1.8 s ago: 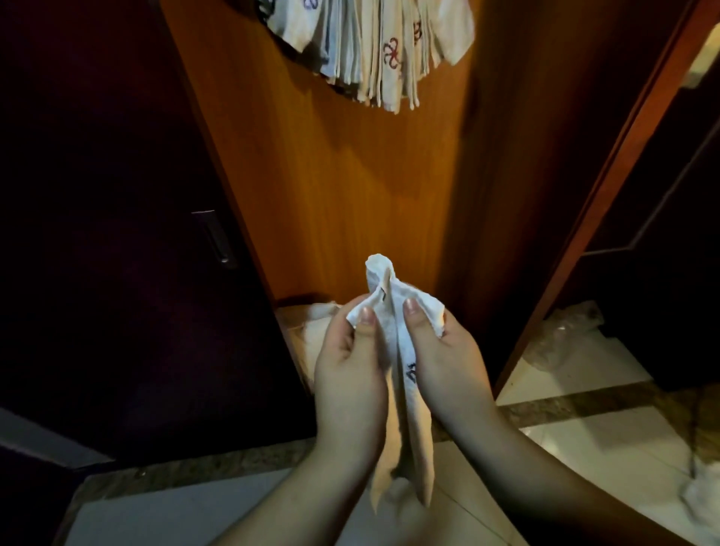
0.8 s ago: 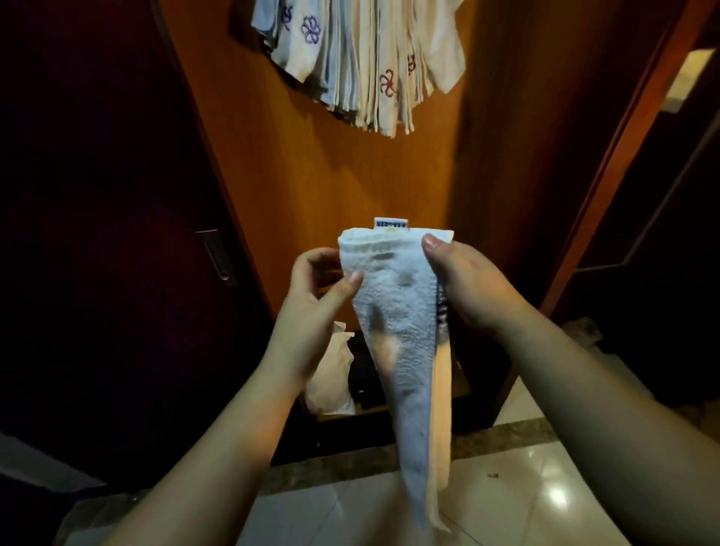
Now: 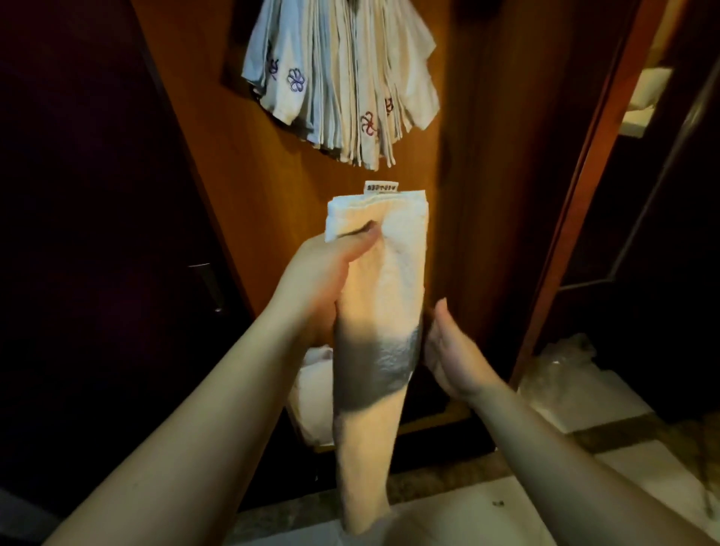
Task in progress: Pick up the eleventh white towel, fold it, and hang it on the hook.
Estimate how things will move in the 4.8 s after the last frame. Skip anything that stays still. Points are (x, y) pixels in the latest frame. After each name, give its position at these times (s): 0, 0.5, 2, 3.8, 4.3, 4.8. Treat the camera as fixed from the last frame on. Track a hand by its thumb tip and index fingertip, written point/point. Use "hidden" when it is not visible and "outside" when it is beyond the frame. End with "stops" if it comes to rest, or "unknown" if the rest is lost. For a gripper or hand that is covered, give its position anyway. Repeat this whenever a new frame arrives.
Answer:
white towel with red flower embroidery: (377, 349) (350, 321) (414, 341) (432, 100) (433, 128) (417, 128)
left hand: (386, 227)/(376, 224) (330, 170)/(328, 172) (358, 175)/(346, 182) (350, 154)/(388, 139) (354, 157)/(354, 157) (314, 109)/(336, 122)
right hand: (434, 292)/(403, 294) (366, 347)/(392, 320) (468, 385)/(410, 367) (477, 46)/(463, 85) (542, 67)/(516, 106) (533, 105)/(520, 136)

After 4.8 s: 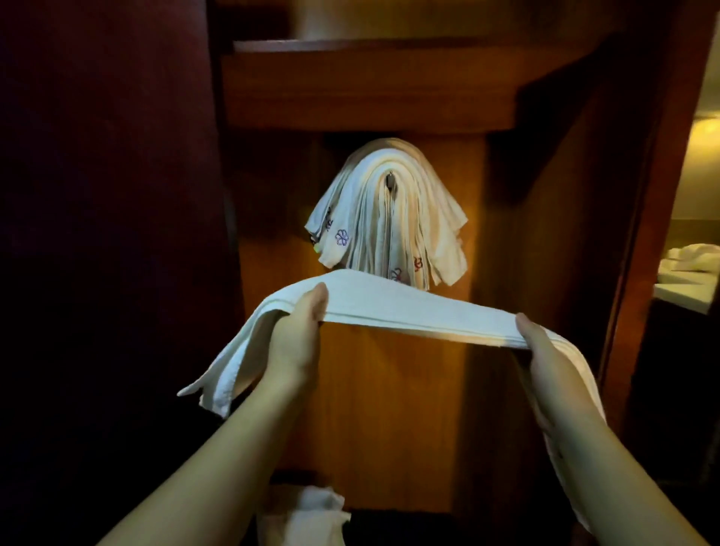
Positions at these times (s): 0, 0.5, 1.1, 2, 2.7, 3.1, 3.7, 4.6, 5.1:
white towel with red flower embroidery: (411, 310) (369, 204) (372, 143) (372, 137) (373, 142) (380, 142) (384, 141) (380, 144) (375, 146)
left hand: (323, 287)/(341, 296) (297, 187)/(332, 201) (296, 127)/(338, 143) (311, 137)/(324, 145) unknown
right hand: (517, 309)/(518, 325) (470, 202)/(464, 214) (428, 124)/(431, 143) (423, 125)/(412, 140) (420, 137)/(413, 149) (467, 152)/(451, 162) (471, 160)/(463, 160) (452, 186)/(449, 196) (434, 206)/(427, 215)

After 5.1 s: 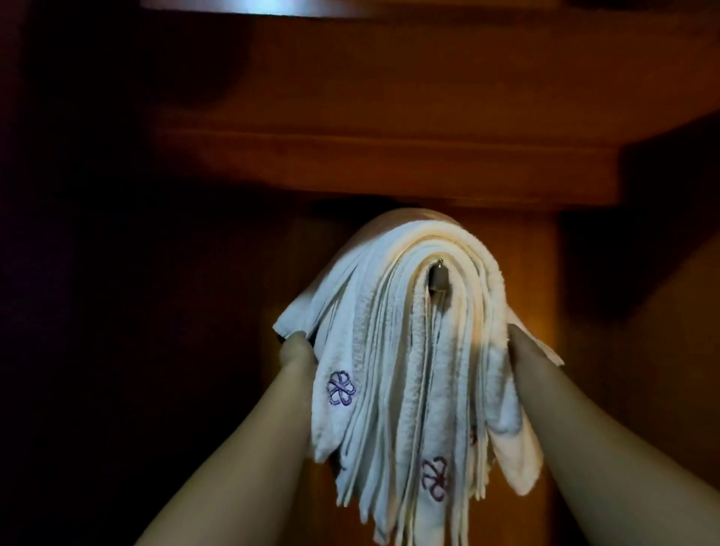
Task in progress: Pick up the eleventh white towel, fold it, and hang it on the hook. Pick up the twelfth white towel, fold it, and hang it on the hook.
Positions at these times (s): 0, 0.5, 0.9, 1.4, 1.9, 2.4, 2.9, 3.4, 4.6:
right hand: (494, 321)/(483, 335) (534, 362)/(531, 373) (590, 505)/(590, 538) unknown

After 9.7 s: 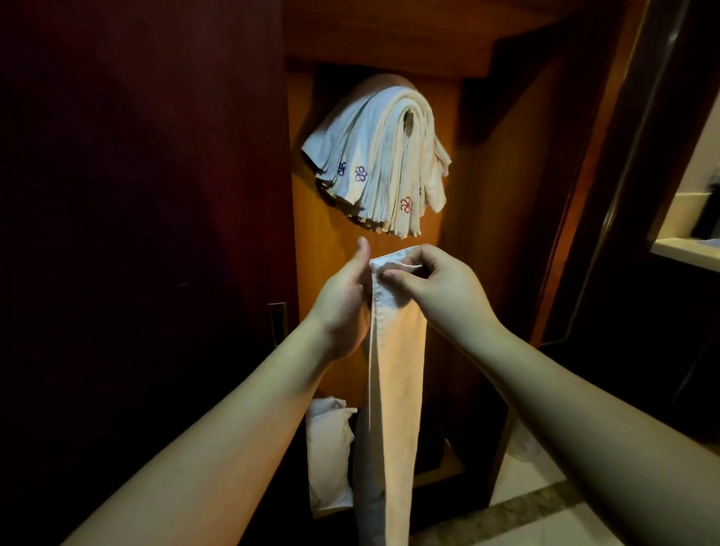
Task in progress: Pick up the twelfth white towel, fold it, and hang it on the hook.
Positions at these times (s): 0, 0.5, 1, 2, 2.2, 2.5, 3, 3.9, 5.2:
white towel with small dark emblem: (394, 400) (376, 400) (365, 384) (395, 370) (410, 372) (397, 386) (390, 408) (404, 458) (401, 409)
left hand: (372, 241)/(411, 266) (383, 292)/(398, 286) (339, 277)/(355, 274) (343, 259)/(353, 251) (340, 261)/(357, 253) (351, 276)/(364, 272) (335, 336)/(351, 328) (388, 351)/(408, 340) (401, 288)/(413, 302)
right hand: (381, 268)/(397, 270) (388, 274)/(396, 283) (433, 312)/(439, 306) (453, 244)/(457, 254) (454, 261)/(441, 257) (462, 311)/(432, 304) (427, 328)/(410, 339) (417, 347)/(384, 351) (447, 373)/(421, 373)

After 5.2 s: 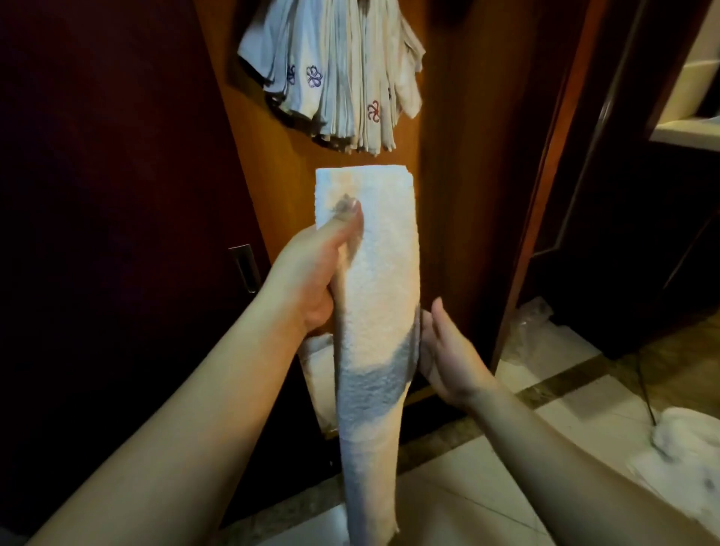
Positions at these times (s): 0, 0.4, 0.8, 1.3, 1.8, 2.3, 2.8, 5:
white towel with small dark emblem: (375, 343) (357, 319) (359, 310) (359, 323) (376, 316) (371, 311) (388, 355) (401, 151)
left hand: (359, 200)/(377, 217) (336, 179)/(358, 197) (342, 177)/(357, 184) (314, 162)/(338, 177) (323, 150)/(366, 162) (331, 141)/(355, 158) (340, 202)/(335, 221) (341, 178)/(381, 210)
right hand: (427, 297)/(402, 300) (374, 335)/(387, 309) (364, 330)/(371, 312) (394, 315)/(399, 308) (378, 371)/(374, 349) (384, 354)/(370, 350) (402, 364)/(378, 369) (428, 79)/(425, 126)

